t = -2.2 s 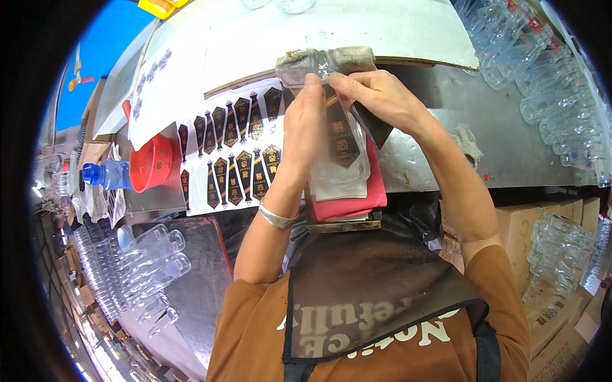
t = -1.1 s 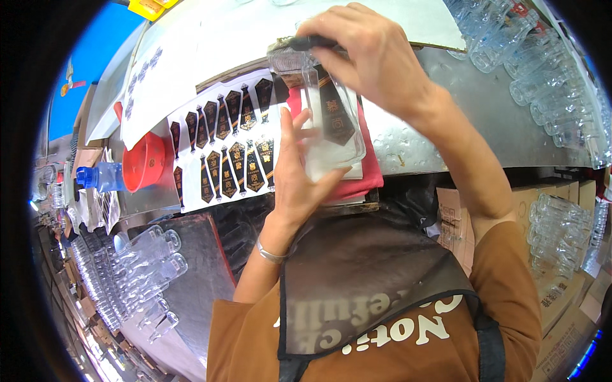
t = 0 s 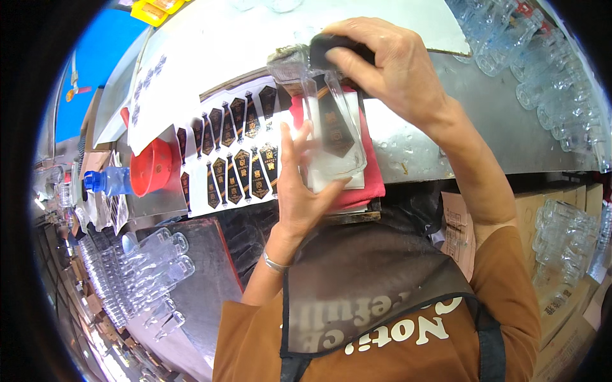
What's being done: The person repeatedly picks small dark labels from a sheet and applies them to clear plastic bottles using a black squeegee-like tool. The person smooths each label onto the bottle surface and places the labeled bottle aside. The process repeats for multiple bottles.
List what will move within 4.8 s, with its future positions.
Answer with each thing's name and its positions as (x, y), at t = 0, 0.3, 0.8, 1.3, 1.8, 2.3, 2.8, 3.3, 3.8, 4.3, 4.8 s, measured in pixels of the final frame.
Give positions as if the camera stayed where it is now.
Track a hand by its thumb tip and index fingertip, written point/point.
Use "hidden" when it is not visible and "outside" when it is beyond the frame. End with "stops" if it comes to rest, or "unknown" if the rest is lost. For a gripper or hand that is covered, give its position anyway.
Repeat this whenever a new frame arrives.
black squeegee: (335, 50) (329, 126) (365, 175) hidden hidden hidden hidden hidden hidden (383, 160) (382, 163)
clear barcode label: (135, 115) (135, 115) (135, 115) (135, 115) (135, 115) (147, 119) (146, 132) (190, 124) (331, 122) stops
left hand: (341, 177)/(281, 121) (342, 179)/(278, 123) (347, 169)/(289, 117) (328, 168)/(287, 116) (168, 113)/(148, 117) (153, 133)/(146, 116) (153, 141)/(150, 141) (242, 100)/(241, 99) (329, 136)/(321, 100) (317, 131)/(310, 95) unknown
right hand: (332, 74)/(323, 55) (330, 122)/(317, 114) (382, 157)/(363, 148) (374, 148)/(371, 130) (396, 129)/(397, 116) (389, 138)/(390, 123) (390, 151)/(389, 129) (359, 175)/(362, 125) (355, 173)/(358, 126) (338, 111)/(340, 92) (339, 123)/(340, 96)

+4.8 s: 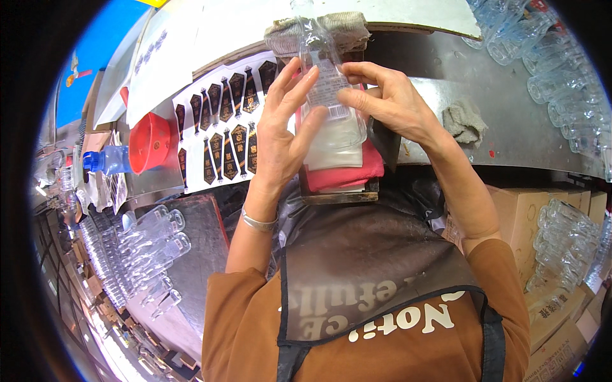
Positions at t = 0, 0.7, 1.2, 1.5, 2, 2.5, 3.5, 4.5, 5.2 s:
clear bottle: (327, 86) (329, 82) (334, 87) (330, 92) (325, 86) (335, 95) (202, 219) hidden hidden
black squeegee: (384, 141) (399, 76) (303, 23) (321, 41) (347, 71) (310, 48) (387, 120) (308, 71) outside
clear barcode label: (330, 92) (325, 88) (326, 92) (323, 101) (324, 91) (333, 89) (174, 261) hidden hidden
right hand: (340, 96)/(344, 70) (403, 53)/(388, 53) (316, 49)/(303, 34) (316, 74)/(309, 69) (364, 88)/(356, 75) (322, 69)/(314, 53) (398, 116)/(390, 98) (319, 47)/(302, 33) unknown

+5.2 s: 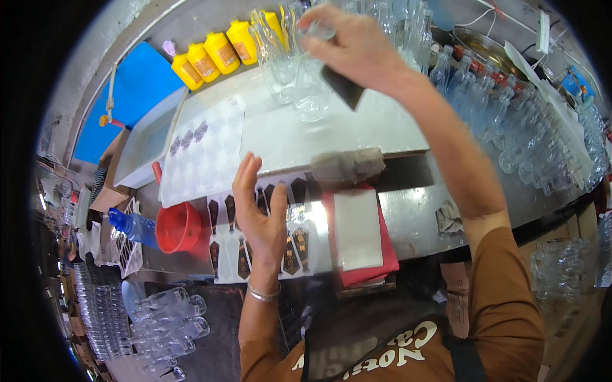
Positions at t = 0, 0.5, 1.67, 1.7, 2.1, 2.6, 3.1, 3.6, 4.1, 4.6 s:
clear bottle: (314, 78) (352, 203) (368, 197) (368, 197) (368, 197) (368, 197) (368, 197) (368, 197) (368, 197) (356, 204)
black squeegee: (342, 86) (407, 235) (422, 263) (422, 263) (424, 264) (421, 259) (417, 252) (393, 205) (391, 223) (390, 218)
black tie-shaped label: (214, 255) (214, 255) (214, 255) (214, 255) (217, 258) (272, 218) (368, 245) (366, 209) (369, 217) (366, 212)
left hand: (274, 187)/(253, 157) (355, 202)/(341, 179) (235, 276)/(215, 264) (235, 278)/(216, 264) (215, 278)/(210, 271) (244, 227)/(264, 215) (320, 220)/(326, 196) (370, 225)/(348, 185) (372, 230)/(363, 193) (360, 211)/(347, 174)
right hand: (306, 40)/(300, 23) (386, 200)/(383, 173) (413, 220)/(405, 209) (414, 220)/(405, 210) (415, 218)/(408, 210) (313, 230)/(305, 215) (390, 229)/(388, 221) (359, 173)/(374, 177) (361, 182)/(360, 182) (361, 174)/(360, 186)

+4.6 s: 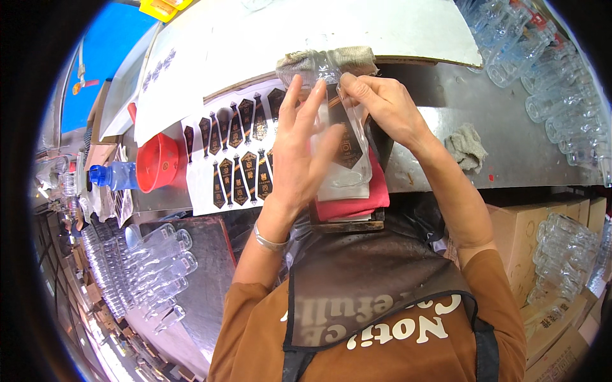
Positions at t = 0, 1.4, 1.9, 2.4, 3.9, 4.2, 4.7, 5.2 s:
black squeegee: (380, 143) (390, 199) (389, 198) (390, 197) (364, 168) (391, 129) (363, 74) (337, 64)
left hand: (338, 131)/(321, 85) (331, 149)/(312, 111) (328, 148)/(312, 112) (328, 147)/(311, 112) (335, 79)/(314, 97) (326, 74)/(323, 94) (313, 73)/(343, 92) (283, 77)/(336, 84)
right hand: (338, 84)/(342, 99) (355, 150)/(358, 134) (352, 148)/(357, 130) (353, 146)/(356, 130) (380, 168)/(364, 155) (399, 124)/(393, 104) (369, 63)/(368, 50) (340, 60)/(331, 44)

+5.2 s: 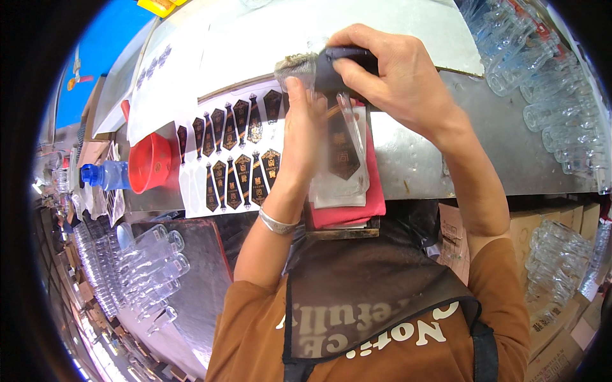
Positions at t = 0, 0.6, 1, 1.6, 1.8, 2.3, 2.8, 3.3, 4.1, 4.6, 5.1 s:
black squeegee: (339, 69) (343, 154) (380, 96) (374, 145) (373, 142) (333, 81) hidden hidden (412, 211) (419, 214) (410, 210)
black tie-shaped label: (341, 145) (333, 122) (335, 138) (337, 144) (337, 143) (348, 137) (344, 135) (342, 131) (348, 130) stops
clear barcode label: (164, 53) (164, 53) (164, 53) (164, 53) (164, 53) (164, 53) (164, 53) (164, 53) (175, 72) (187, 61) (184, 67)
left hand: (281, 80)/(335, 88) (281, 91)/(313, 97) (308, 81)/(326, 97) (309, 81)/(341, 105) (304, 82)/(337, 101) (350, 199)/(298, 129) (348, 190)/(305, 132) (354, 194)/(320, 137) (199, 95)/(182, 82) (136, 140)/(138, 144) (185, 83)/(168, 76)
right hand: (343, 66)/(334, 48) (374, 164)/(363, 158) (392, 75)/(370, 70) (336, 88)/(347, 103) (347, 77)/(347, 100) (341, 87)/(324, 73) (367, 223)/(353, 220) (369, 175)/(375, 149) (407, 153)/(409, 140) (426, 156)/(425, 146) (404, 153)/(404, 141)

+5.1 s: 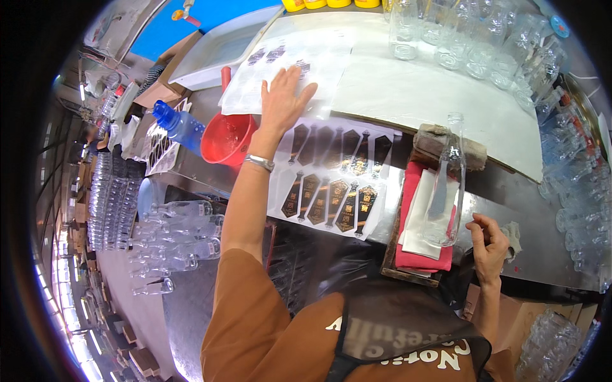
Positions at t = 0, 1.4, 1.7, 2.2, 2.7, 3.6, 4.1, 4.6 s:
black squeegee: (463, 272) hidden hidden hidden (455, 247) (451, 247) (465, 198) (467, 159)
clear barcode label: (300, 70) (296, 104) (339, 129) (421, 187) (422, 181) (420, 181) (424, 185) (431, 187)
left hand: (312, 87)/(297, 70) (301, 114)/(306, 109) (431, 201)/(454, 184) (435, 210)/(450, 180) (433, 205)/(446, 177) (435, 206)/(445, 177) (434, 207)/(446, 178) (425, 246)/(418, 174)
right hand: (473, 227)/(475, 218) (438, 244)/(456, 216) (438, 243)/(457, 215) (438, 245)/(454, 216) (449, 200)/(451, 179) (446, 202)/(448, 181) (471, 198)/(472, 180) (473, 160)/(473, 142)

